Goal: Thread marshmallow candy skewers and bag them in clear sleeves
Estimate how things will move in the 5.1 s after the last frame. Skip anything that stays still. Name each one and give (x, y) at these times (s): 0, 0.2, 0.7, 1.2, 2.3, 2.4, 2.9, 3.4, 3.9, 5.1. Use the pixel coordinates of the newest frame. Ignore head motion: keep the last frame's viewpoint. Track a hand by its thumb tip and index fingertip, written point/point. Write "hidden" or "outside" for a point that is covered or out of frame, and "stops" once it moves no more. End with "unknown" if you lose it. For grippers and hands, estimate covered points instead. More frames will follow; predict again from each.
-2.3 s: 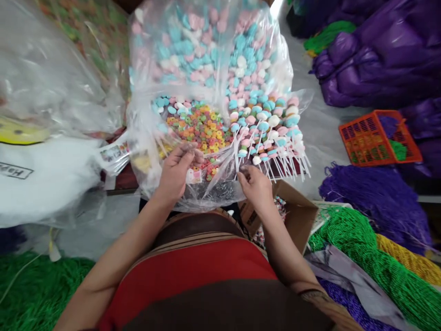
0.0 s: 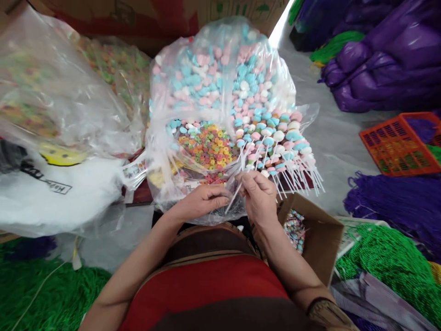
white plastic skewer stick: (234, 195) (232, 195) (234, 196) (233, 180) (229, 179) (229, 179) (231, 174) (228, 187) (226, 190) (217, 189)
white and blue marshmallow: hidden hidden hidden hidden hidden hidden (185, 129) (217, 170) (219, 173) (205, 168)
left hand: (233, 200)/(232, 202) (226, 171)/(232, 170) (233, 166)/(228, 171) (224, 156)/(222, 159) unknown
right hand: (242, 173)/(235, 182) (229, 187)/(227, 199) (228, 184)/(220, 175) (231, 183)/(223, 171) (229, 186)/(223, 177) (229, 186)/(222, 177) (230, 182)/(223, 175) (221, 169)/(219, 176) (215, 174)/(213, 171) (219, 191)/(212, 186)

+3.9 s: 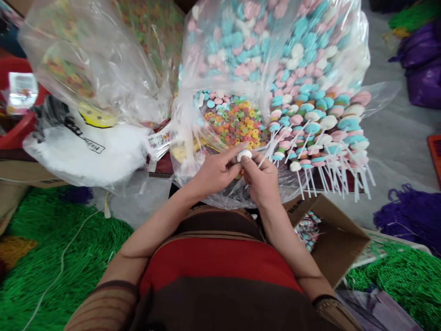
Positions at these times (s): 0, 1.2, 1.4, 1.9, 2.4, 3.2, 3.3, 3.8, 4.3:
white plastic skewer stick: (249, 175) (241, 172) (245, 168) (240, 173) (243, 181) (248, 158) stops
white and blue marshmallow: (245, 155) (230, 148) (230, 147) (230, 149) (237, 156) (248, 162) stops
left hand: (239, 164)/(248, 147) (233, 144)/(229, 145) (232, 145)/(228, 145) (230, 147)/(230, 143) (237, 160)/(241, 153) (226, 132)/(228, 132) (224, 124)/(221, 128) (220, 128)/(220, 128) (221, 135)/(226, 132)
right hand: (241, 156)/(238, 153) (244, 174)/(235, 168) (242, 178)/(232, 173) (241, 182)/(229, 179) (239, 182)/(228, 180) (247, 168)/(241, 173) (248, 170)/(241, 175) stops

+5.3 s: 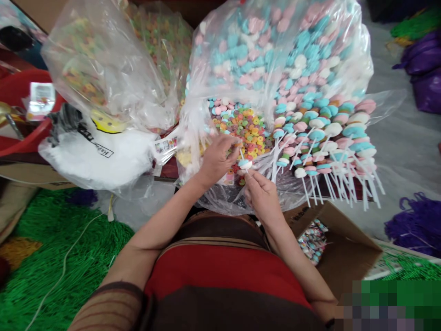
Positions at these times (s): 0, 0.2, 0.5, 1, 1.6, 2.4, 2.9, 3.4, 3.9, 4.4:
white plastic skewer stick: (246, 168) (248, 165) (244, 168) (248, 165) (258, 160) (248, 167) (246, 173) (246, 176) (247, 176) (260, 164)
white and blue marshmallow: (245, 165) (249, 164) (245, 168) (248, 165) (257, 161) (248, 166) (246, 171) (247, 173) (246, 172) (259, 162)
orange gummy ring: (236, 143) (233, 136) (233, 137) (246, 158) (258, 155) (245, 158) (243, 164) (243, 166) (244, 165) (260, 156)
pink and blue marshmallow: hidden hidden hidden hidden hidden (231, 133) (229, 137) (235, 143) (240, 148) (260, 150)
left hand: (237, 145)/(238, 143) (237, 137)/(233, 138) (236, 134)/(231, 137) (251, 154)/(245, 151) (218, 108)/(213, 111) (234, 136)/(228, 132) (236, 140)/(224, 135) (238, 148)/(233, 141) (240, 155)/(242, 147) (225, 130)/(230, 127)
right hand: (243, 172)/(236, 175) (246, 172)/(237, 175) (243, 176)/(236, 180) (247, 172)/(241, 178) (254, 166)/(248, 172) (248, 172)/(240, 179) (247, 179)/(239, 184) (247, 180)/(238, 185) (246, 179)/(240, 185) (256, 166)/(249, 171)

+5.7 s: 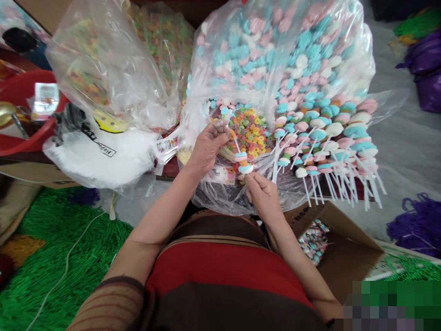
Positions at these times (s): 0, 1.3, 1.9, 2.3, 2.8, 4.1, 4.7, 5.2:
white plastic skewer stick: (245, 167) (245, 170) (243, 170) (243, 170) (244, 171) (255, 160) (264, 160) (263, 161)
white and blue marshmallow: (245, 168) (246, 170) (244, 171) (243, 171) (245, 171) (255, 161) (264, 161) (263, 163)
orange gummy ring: (243, 163) (243, 165) (241, 166) (240, 165) (243, 165) (255, 157) (265, 157) (263, 158)
pink and blue marshmallow: (240, 157) (241, 158) (239, 159) (238, 159) (240, 160) (254, 152) (265, 151) (264, 153)
orange gummy ring: (229, 132) (229, 133) (229, 137) (231, 143) (238, 152) (253, 145) (266, 145) (265, 147)
left hand: (233, 131)/(226, 124) (233, 138)/(227, 129) (232, 141)/(230, 130) (232, 133)/(229, 129) (235, 133)/(241, 146) unknown
right hand: (245, 175)/(238, 182) (244, 175)/(240, 184) (244, 177)/(239, 184) (243, 176)/(238, 184) (243, 176)/(239, 186) (252, 165)/(245, 175) (261, 165)/(254, 173) (261, 167)/(251, 174)

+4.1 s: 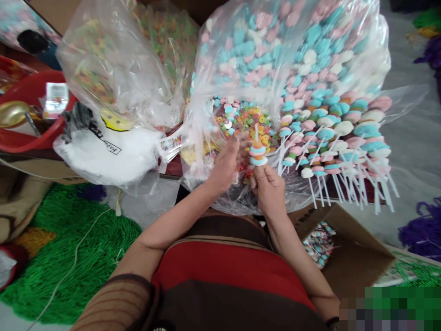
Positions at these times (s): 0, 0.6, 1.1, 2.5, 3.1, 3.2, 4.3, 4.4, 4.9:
white plastic skewer stick: (258, 159) (268, 160) (267, 161) (251, 169) (250, 169) (250, 167) (365, 131) (373, 132) hidden
white and blue marshmallow: (258, 161) (268, 161) (267, 163) (253, 172) (252, 170) (250, 169) (369, 125) (377, 121) hidden
orange gummy ring: (258, 156) (269, 156) (267, 158) (250, 167) (250, 165) (248, 163) hidden hidden hidden
pink and blue marshmallow: (258, 151) (269, 151) (268, 152) (247, 161) (247, 159) (247, 158) hidden hidden hidden
orange gummy ring: (257, 144) (270, 144) (269, 146) (245, 155) (246, 153) (246, 150) hidden hidden hidden
white and blue marshmallow: hidden hidden (229, 104) (237, 135) (241, 144) (243, 143) (375, 104) (382, 102) hidden
right hand: (255, 164)/(248, 174) (265, 165)/(257, 172) (264, 166)/(255, 173) (253, 178)/(245, 186) (253, 177)/(244, 186) (250, 174)/(243, 185) (353, 129)/(344, 128) (354, 133)/(348, 129) (275, 183)/(277, 176)

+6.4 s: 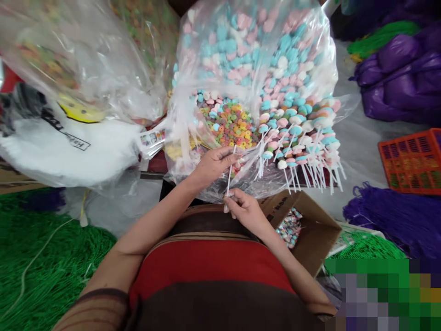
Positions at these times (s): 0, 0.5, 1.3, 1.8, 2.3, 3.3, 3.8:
white plastic skewer stick: (230, 173) (233, 168) (243, 158) (241, 154) (237, 161) (246, 166) (252, 161)
pink and blue marshmallow: hidden hidden hidden (221, 124) (225, 138) (245, 156) (251, 153)
left hand: (245, 155)/(239, 162) (242, 144)/(234, 142) (208, 111)/(211, 110) (221, 127)/(222, 119) (225, 145)/(229, 133) (234, 167)/(249, 152) (222, 126)/(222, 127)
right hand: (223, 198)/(225, 203) (233, 191)/(233, 195) (242, 167)/(236, 163) (242, 167)/(236, 154) (241, 169)/(232, 158) (242, 163)/(236, 170) (248, 157)/(242, 164)

